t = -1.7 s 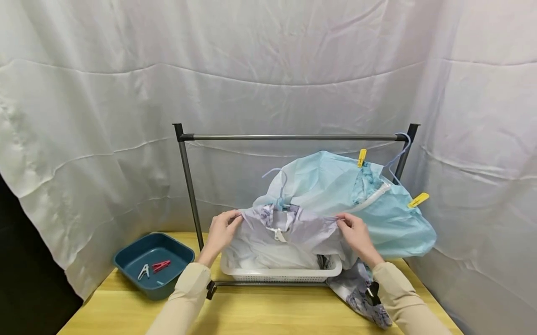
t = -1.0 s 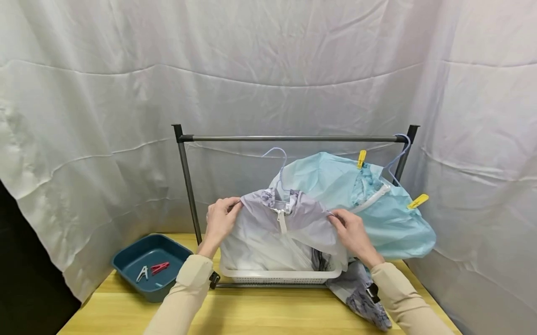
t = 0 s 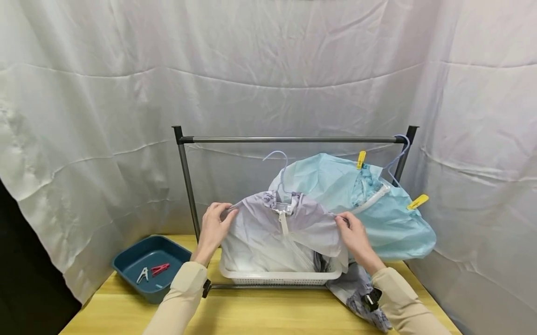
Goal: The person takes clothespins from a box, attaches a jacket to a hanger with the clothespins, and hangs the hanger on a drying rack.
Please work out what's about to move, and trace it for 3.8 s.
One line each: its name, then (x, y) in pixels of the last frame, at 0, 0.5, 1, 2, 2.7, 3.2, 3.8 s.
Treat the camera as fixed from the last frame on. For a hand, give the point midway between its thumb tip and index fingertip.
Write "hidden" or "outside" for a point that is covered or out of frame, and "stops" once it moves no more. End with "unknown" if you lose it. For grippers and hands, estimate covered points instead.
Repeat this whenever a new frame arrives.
red clothespin: (160, 269) (160, 269) (163, 268) (166, 266) (168, 269) (173, 259) (181, 248)
left hand: (237, 209) (219, 221) (188, 231) (166, 271) (165, 272) (175, 264) (182, 244)

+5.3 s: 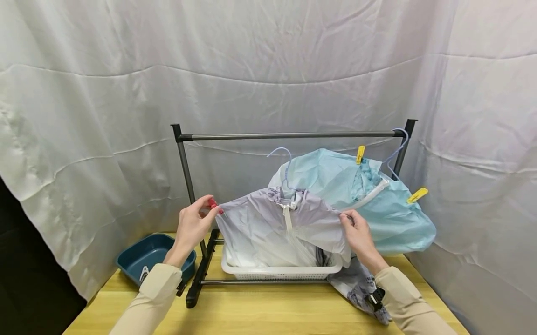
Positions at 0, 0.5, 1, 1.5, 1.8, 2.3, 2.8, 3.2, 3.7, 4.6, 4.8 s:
lavender and white jacket with hanger: (284, 227) (284, 227) (285, 227) (285, 228) (287, 229) (289, 230) (291, 231) stops
red clothespin: (213, 205) (236, 194) (254, 181) (277, 172) (287, 171) (309, 186) (317, 194) (319, 197) hidden hidden (323, 196)
left hand: (220, 204) (242, 192) (261, 182) (283, 173) (296, 174) (314, 193) (318, 197) (320, 200) (322, 200) (322, 198) (322, 196)

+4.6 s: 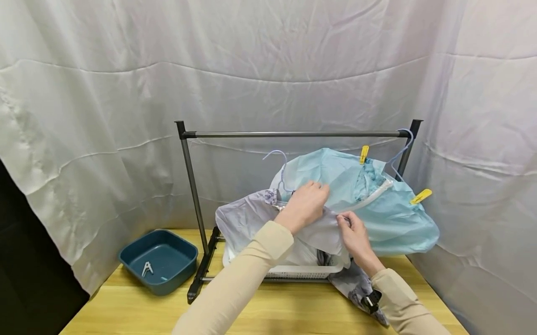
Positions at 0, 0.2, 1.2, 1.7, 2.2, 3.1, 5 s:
red clothespin: hidden (325, 195) (330, 199) (331, 200) stops
left hand: (324, 198) (324, 196) (267, 201) (250, 216) (233, 230) (209, 247) unknown
right hand: (339, 216) (341, 216) (350, 217) (350, 218) stops

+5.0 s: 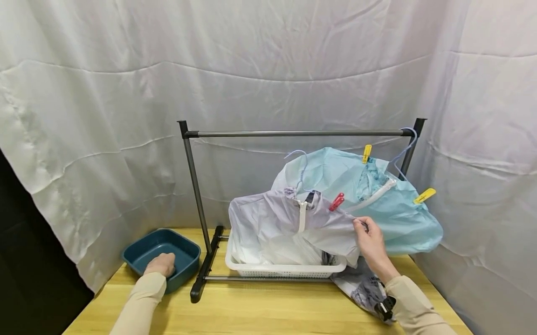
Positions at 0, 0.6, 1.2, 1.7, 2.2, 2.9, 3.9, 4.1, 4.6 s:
pale grey clothespin: hidden hidden (180, 255) (171, 248) (177, 240) (195, 225) (220, 196) (231, 194) (252, 191)

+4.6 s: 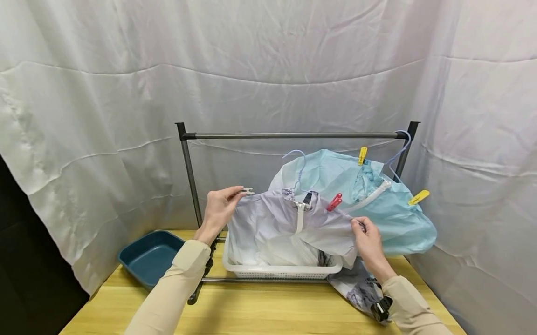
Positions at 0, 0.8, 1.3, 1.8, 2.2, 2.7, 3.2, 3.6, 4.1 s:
lavender and white jacket with hanger: (293, 229) (293, 230) (294, 229) (301, 223) (312, 215) (330, 209) (343, 208) (348, 210) (352, 211)
red clothespin: (334, 203) (334, 202) (336, 201) (347, 198) (366, 194) (389, 190) (413, 191) (416, 196) (419, 196)
pale grey clothespin: (247, 191) (259, 194) (262, 193) (271, 181) (291, 168) (316, 156) (345, 151) (350, 157) (354, 158)
left hand: (246, 191) (261, 193) (264, 191) (250, 198) (244, 230) (242, 250) (242, 259) (242, 260) (241, 268)
right hand: (353, 221) (354, 220) (355, 219) (365, 218) (382, 216) (402, 214) (424, 217) (429, 223) (433, 222)

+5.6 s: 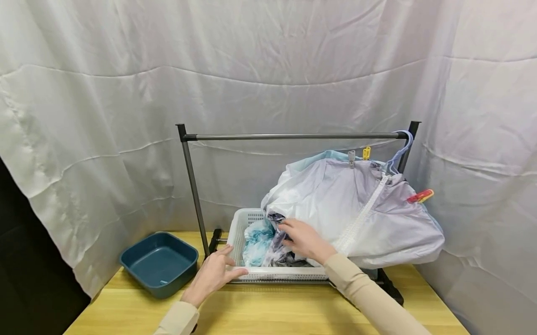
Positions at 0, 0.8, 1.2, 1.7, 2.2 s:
light blue and white jacket: (304, 165) (304, 165) (297, 173) (294, 175) (292, 182)
right hand: (281, 234) (263, 250) (284, 245) (266, 236) (276, 245)

